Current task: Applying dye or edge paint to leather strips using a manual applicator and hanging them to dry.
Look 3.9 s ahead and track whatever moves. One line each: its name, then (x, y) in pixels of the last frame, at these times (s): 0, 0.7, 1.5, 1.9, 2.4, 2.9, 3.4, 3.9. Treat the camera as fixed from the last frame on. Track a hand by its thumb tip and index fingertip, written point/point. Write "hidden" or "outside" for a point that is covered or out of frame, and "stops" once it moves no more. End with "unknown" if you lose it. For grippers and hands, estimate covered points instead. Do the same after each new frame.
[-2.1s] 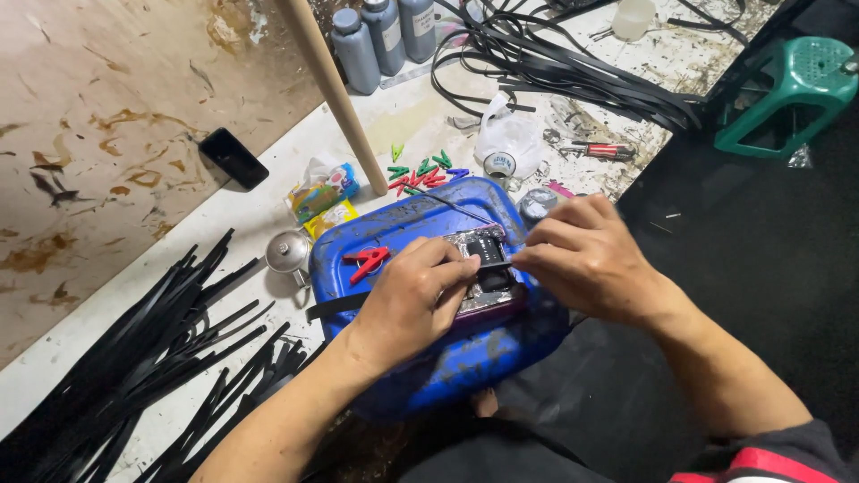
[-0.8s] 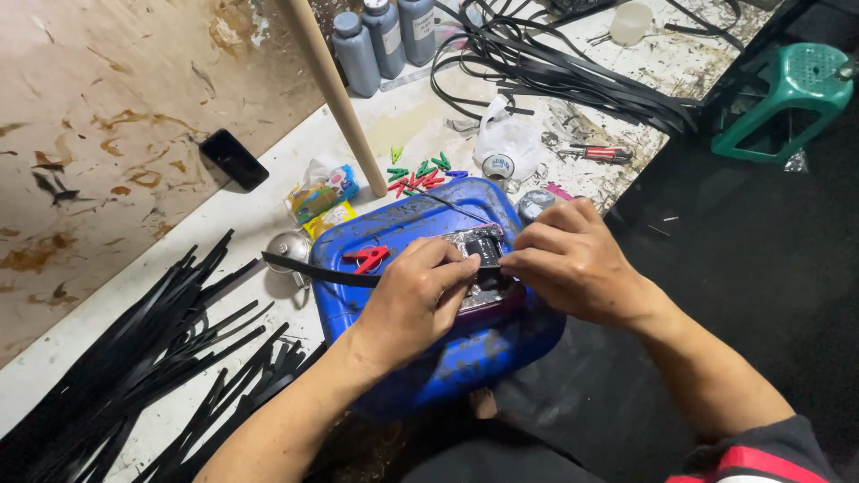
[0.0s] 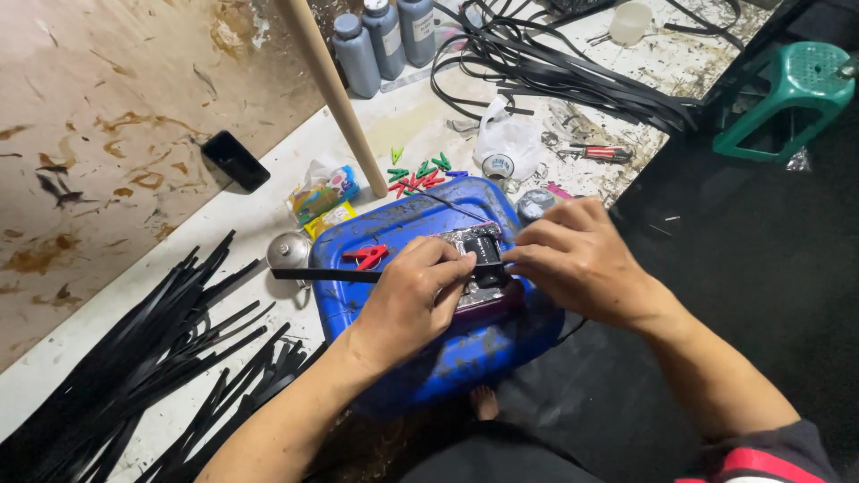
black leather strip: (489, 267) (509, 263) (504, 264) (499, 265) (524, 259) (549, 252) (570, 262) (512, 428)
left hand: (467, 271)/(475, 271) (465, 273)/(476, 272) (466, 275)/(479, 271) (464, 279)/(481, 271) (467, 304)/(498, 266) (505, 312)/(526, 250) (522, 302)/(520, 269) (487, 433)/(484, 456)
right hand: (508, 259)/(515, 262) (538, 259)/(543, 261) (526, 261)/(531, 264) (517, 258)/(523, 260) (549, 250)/(547, 253) (572, 243)/(579, 247) (601, 262)/(600, 261) (545, 441)/(546, 438)

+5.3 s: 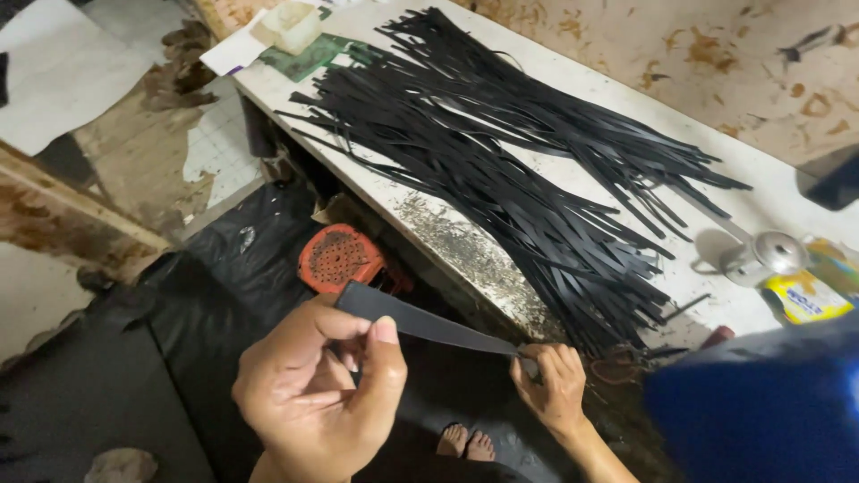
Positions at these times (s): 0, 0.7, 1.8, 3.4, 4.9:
black leather strip: (490, 346) (437, 157) outside outside outside
left hand: (383, 318)/(368, 352) (198, 234)/(187, 258) (226, 30)/(222, 45) outside outside
right hand: (518, 355)/(524, 356) (448, 179)/(455, 187) outside outside outside

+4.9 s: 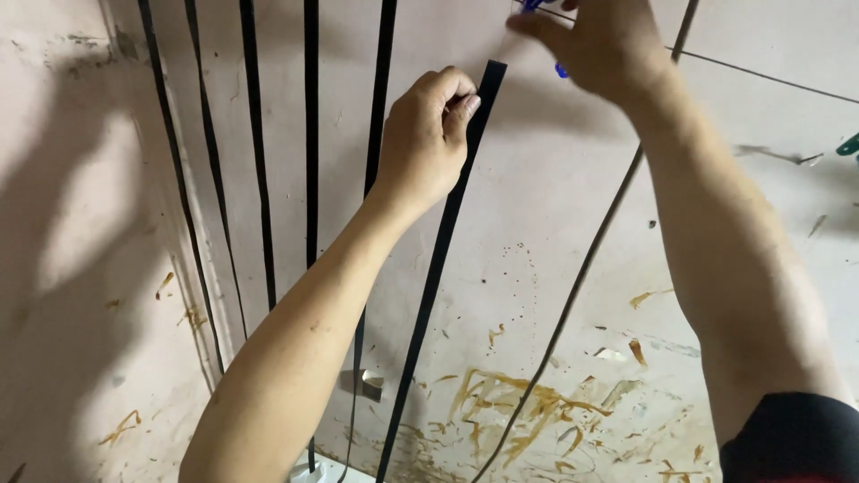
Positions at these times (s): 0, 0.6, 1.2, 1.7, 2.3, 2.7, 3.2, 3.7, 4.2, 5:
black leather strip: (436, 268) (441, 252) (449, 253) (438, 265) (444, 191) (439, 196) (436, 212) (431, 256) stops
blue plastic clothespin: (532, 5) (517, 8) (515, 19) (490, 15) (480, 16) hidden hidden hidden hidden hidden
left hand: (469, 100)/(466, 114) (476, 73)/(482, 83) (483, 61)/(491, 73) (456, 167)/(450, 155) (439, 190)/(438, 183) (430, 199)/(426, 184) (430, 219)/(421, 204) (453, 268)/(448, 231) outside/(469, 459) unknown
right hand: (519, 8)/(538, 8) (539, 10)/(557, 8) (596, 149)/(609, 145) (578, 160)/(591, 155) stops

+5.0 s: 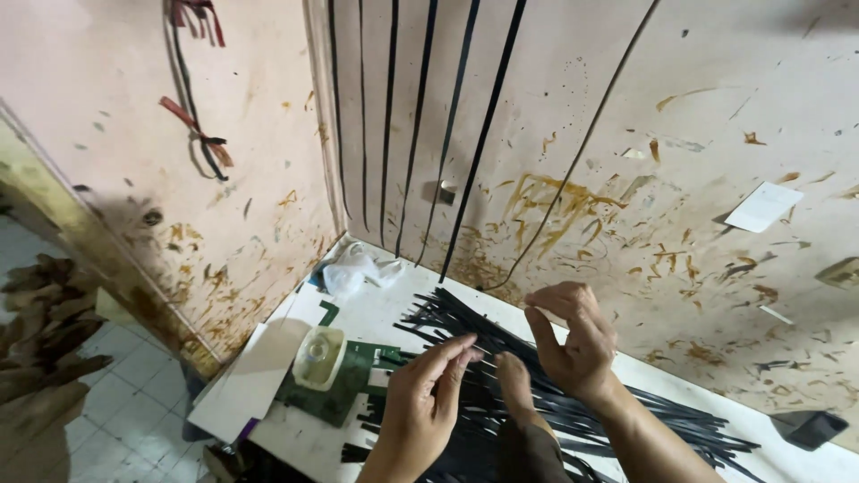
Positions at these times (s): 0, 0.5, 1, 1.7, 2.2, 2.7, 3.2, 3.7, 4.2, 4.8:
left hand: (467, 360)/(474, 335) (473, 421)/(478, 409) outside outside outside outside outside outside outside outside
right hand: (529, 307)/(532, 305) (530, 366)/(532, 363) (555, 476)/(558, 477) outside outside outside outside outside outside outside

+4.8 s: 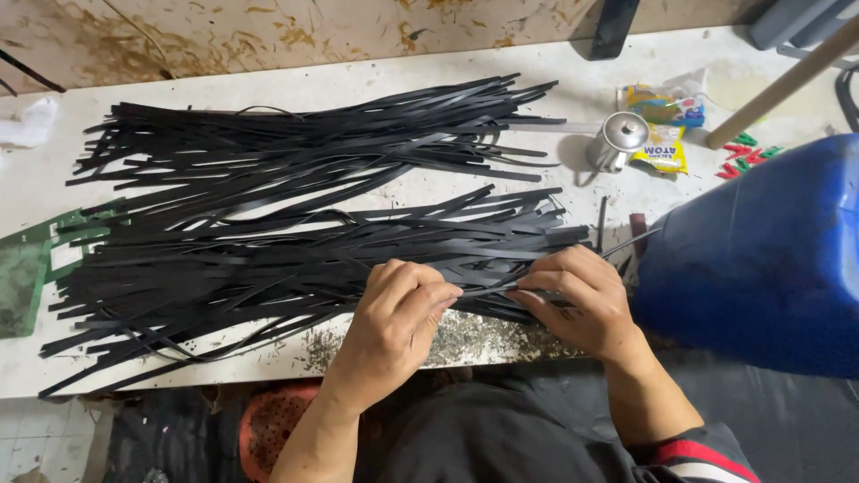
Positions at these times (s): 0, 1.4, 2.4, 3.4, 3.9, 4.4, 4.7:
black leather strip: (489, 290) outside outside outside outside outside outside
left hand: (450, 299)/(456, 293) outside outside outside outside outside outside
right hand: (508, 292)/(523, 284) outside outside outside outside outside outside

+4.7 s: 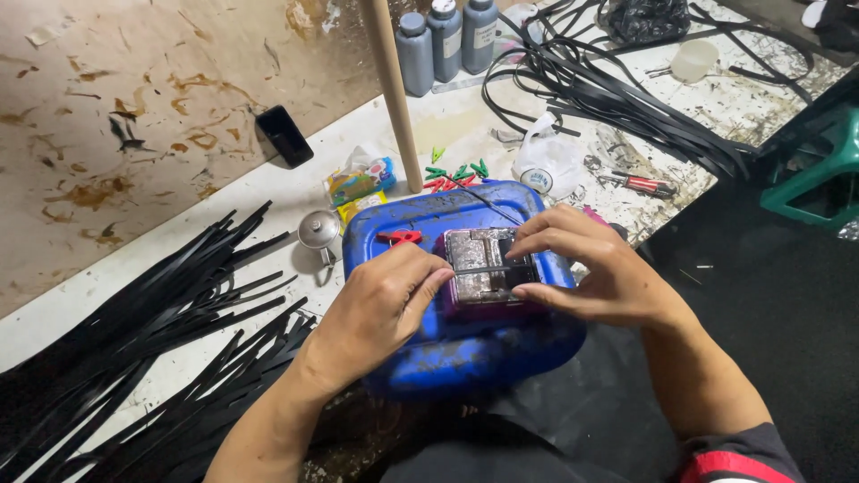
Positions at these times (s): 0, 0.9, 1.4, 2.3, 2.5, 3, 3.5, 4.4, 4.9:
black leather strip: (486, 270) (482, 269) (474, 273) (478, 277) (477, 285) (471, 286) (469, 259) (466, 263) (498, 258)
left hand: (450, 272)/(452, 277) (448, 282)/(450, 272) (455, 288)/(453, 269) (454, 289)/(453, 283) (462, 302)/(453, 284) (453, 300)/(455, 292) (449, 265)/(444, 253) (438, 268)/(442, 266) (473, 263)/(474, 259)
right hand: (512, 290)/(506, 258) (511, 277)/(512, 250) (502, 270)/(504, 265) (503, 285)/(502, 277) (504, 288)/(505, 280) (504, 275)/(497, 277) (500, 250)/(500, 252) (488, 258)/(492, 258) (524, 258)/(532, 257)

